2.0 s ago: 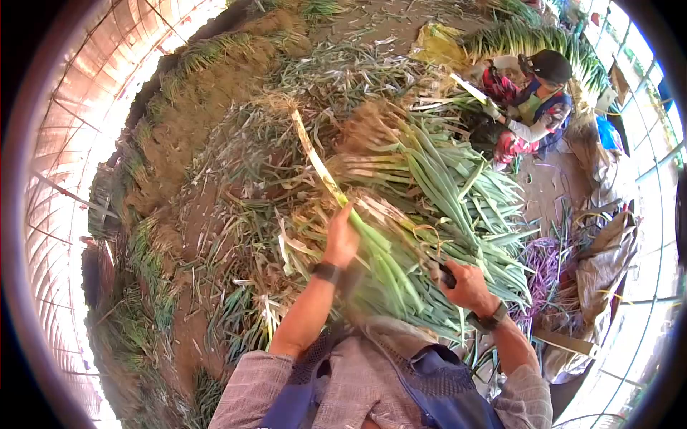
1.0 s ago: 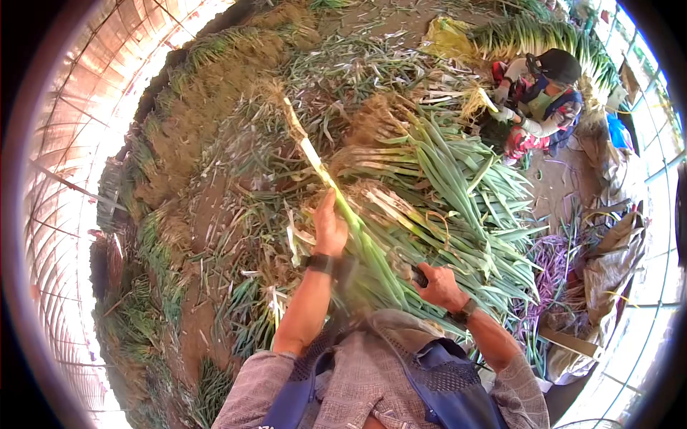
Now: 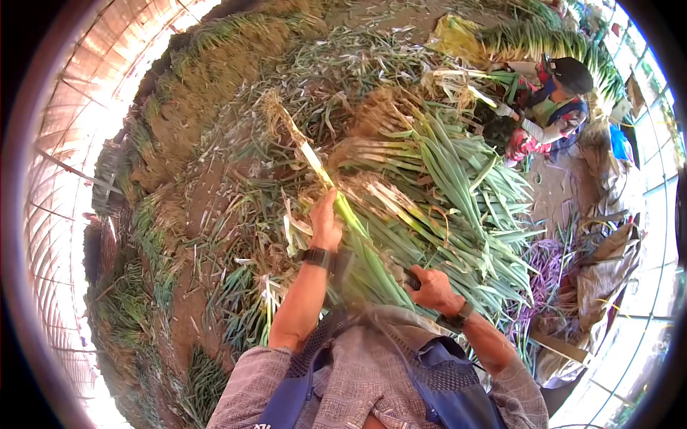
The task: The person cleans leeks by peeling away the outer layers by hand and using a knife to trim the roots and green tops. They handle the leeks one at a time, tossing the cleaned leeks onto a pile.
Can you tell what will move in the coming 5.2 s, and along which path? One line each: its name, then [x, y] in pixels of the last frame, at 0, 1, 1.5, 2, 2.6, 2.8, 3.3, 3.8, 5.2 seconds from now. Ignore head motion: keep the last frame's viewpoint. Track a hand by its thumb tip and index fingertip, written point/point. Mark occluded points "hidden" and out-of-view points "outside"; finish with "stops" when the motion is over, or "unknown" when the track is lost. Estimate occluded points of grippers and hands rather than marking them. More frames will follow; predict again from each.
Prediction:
black-handled knife tool: [407, 276] [402, 248] [415, 267] [414, 259] [355, 223] [345, 216] [339, 216] [416, 264] [398, 218]
single long leek: [339, 202] [322, 210] [342, 237] [304, 241] [259, 288] [252, 293] [245, 289] [296, 274] [334, 227]
left hand: [332, 186]/[335, 189] [320, 198]/[337, 197] [344, 207]/[347, 209] [317, 199]/[338, 204] [303, 221]/[335, 230] [306, 222]/[339, 231] [309, 227]/[342, 233] [312, 253]/[337, 252] [365, 235]/[369, 237]
right hand: [410, 281]/[411, 270] [400, 255]/[399, 242] [412, 273]/[415, 261] [410, 263]/[412, 252] [355, 230]/[357, 212] [345, 223]/[348, 206] [340, 225]/[343, 209] [416, 274]/[422, 264] [402, 222]/[408, 220]

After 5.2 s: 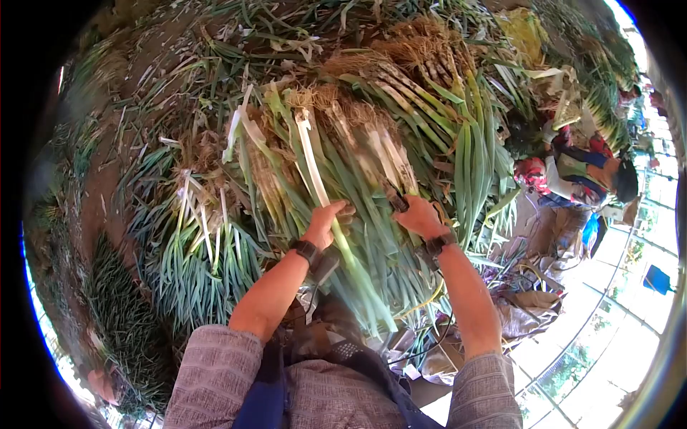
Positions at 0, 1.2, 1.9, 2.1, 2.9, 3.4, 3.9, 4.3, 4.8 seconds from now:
black-handled knife tool: [394, 198] [434, 251] [454, 273] [455, 275] [450, 275] [417, 195] [431, 213] [447, 280] [448, 297]
single long leek: [332, 220] [365, 201] [392, 209] stops
limp leek stalk with green leaf: hidden hidden [399, 202] [404, 202] [298, 100] [292, 111] stops
bunch of leeks: [399, 188] [399, 188] [399, 188] [399, 188] [399, 188] [399, 188] [398, 202] [400, 213] [395, 231]
left hand: [342, 198]/[345, 200] [363, 186]/[359, 188] [417, 206]/[414, 206] [422, 208]/[417, 212] [283, 65]/[290, 63] [392, 190]/[386, 179] [388, 168]/[384, 169] [390, 175]/[393, 177] [383, 184]/[388, 183]
right hand: [399, 208]/[404, 206] [427, 261]/[430, 253] [453, 284]/[457, 277] [454, 288]/[458, 280] [447, 285]/[449, 275] [419, 208]/[421, 202] [430, 222]/[433, 214] [445, 291]/[447, 281] [444, 310]/[446, 297]

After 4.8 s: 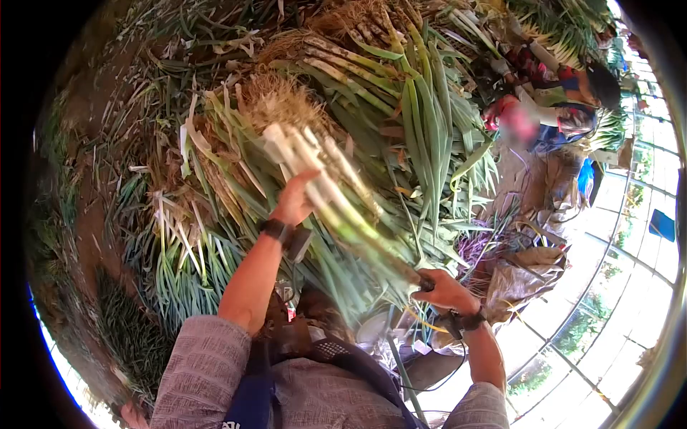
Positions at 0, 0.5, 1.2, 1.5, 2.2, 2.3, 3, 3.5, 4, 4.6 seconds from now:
black-handled knife tool: [418, 278] [350, 223] [370, 234] [341, 210] [409, 268] [409, 266] [392, 241] [393, 227] [393, 221] [364, 143]
bunch of leeks: [341, 214] [303, 234] [294, 232] [293, 242] [304, 235] [306, 234] [301, 245] [298, 245] [309, 245] [280, 267]
left hand: [315, 167]/[325, 163] [292, 193]/[297, 191] [289, 185]/[292, 187] [288, 184]/[292, 187] [283, 175]/[279, 177] [288, 177]/[284, 178] [292, 184]/[294, 189] [294, 179]/[301, 178] [310, 181]/[324, 179] [307, 219]/[316, 209]
right hand: [414, 293]/[416, 278] [352, 235]/[354, 224] [374, 243]/[381, 234] [348, 220]/[355, 213] [415, 278]/[419, 270] [415, 275]/[418, 266] [396, 249]/[398, 239] [393, 238]/[395, 226] [389, 236]/[388, 222] [362, 154]/[367, 147]

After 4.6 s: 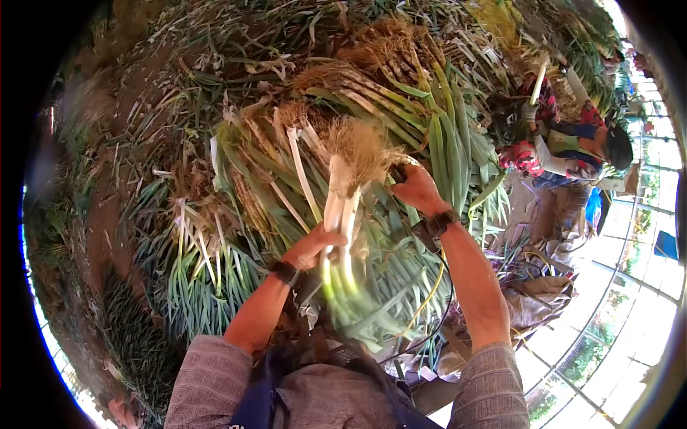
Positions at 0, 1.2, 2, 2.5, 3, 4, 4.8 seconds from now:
black-handled knife tool: [396, 173] [375, 267] [395, 280] [394, 294] [393, 296] [408, 294] [406, 266]
bunch of leeks: [339, 268] [309, 264] [322, 268] [326, 264] [333, 262] [333, 264] [47, 276]
left hand: [346, 236]/[353, 228] [297, 220]/[301, 218] [312, 221]/[313, 216] [304, 206]/[319, 205] [294, 199]/[329, 201] [328, 211]/[323, 209] unknown
right hand: [394, 183]/[398, 176] [383, 269]/[386, 263] [392, 290]/[398, 281] [392, 303]/[396, 292] [397, 300]/[400, 292] [418, 299]/[421, 292] [417, 277]/[422, 270]

